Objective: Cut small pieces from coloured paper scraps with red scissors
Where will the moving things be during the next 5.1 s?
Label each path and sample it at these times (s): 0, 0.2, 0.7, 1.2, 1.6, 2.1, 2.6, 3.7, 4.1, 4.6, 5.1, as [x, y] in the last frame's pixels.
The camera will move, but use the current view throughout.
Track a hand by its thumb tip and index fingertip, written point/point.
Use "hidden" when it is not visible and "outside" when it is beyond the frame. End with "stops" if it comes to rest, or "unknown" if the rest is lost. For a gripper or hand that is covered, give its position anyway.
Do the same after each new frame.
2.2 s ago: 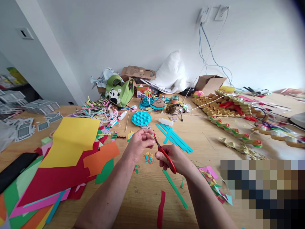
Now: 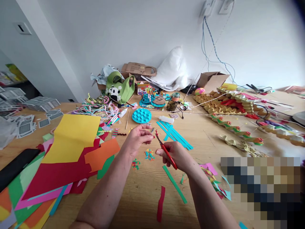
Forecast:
red scissors: [166, 151] [170, 150] [172, 149] [172, 150] [170, 152] [170, 155] [171, 154] [177, 156] [175, 161] [177, 177] [175, 145]
small green and red paper piece: [152, 130] [147, 134] hidden hidden hidden hidden hidden hidden hidden hidden hidden
small green and red paper piece: hidden hidden hidden hidden hidden hidden hidden [155, 130] [156, 133] [151, 133] [163, 139]
left hand: [154, 136]/[151, 128] [147, 144]/[148, 138] [133, 154]/[136, 155] [141, 145]/[143, 144] [134, 154]/[136, 154] [132, 158]/[132, 163] [131, 160]/[132, 164] [152, 132]/[152, 131] [157, 136]/[156, 136] [150, 130]/[148, 130] [162, 141]/[161, 140]
right hand: [153, 151]/[163, 157] [156, 149]/[165, 156] [158, 148]/[167, 156] [159, 150]/[168, 158] [156, 155]/[168, 161] [156, 156]/[168, 162] [157, 156]/[169, 162] [165, 156]/[175, 162] [162, 165]/[174, 169] [168, 196]/[174, 181] [162, 142]/[165, 141]

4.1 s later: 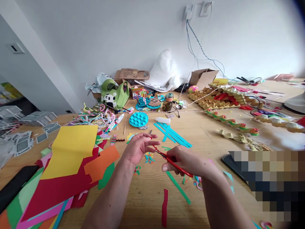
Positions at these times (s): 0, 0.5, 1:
red scissors: [173, 163] [175, 179] [170, 146]
small green and red paper piece: [151, 137] [147, 137] [158, 142]
left hand: [152, 140]/[151, 139] [144, 135]/[144, 135] [157, 144]/[157, 143]
right hand: [160, 168]/[173, 171] [167, 200]/[173, 184] [157, 144]/[160, 143]

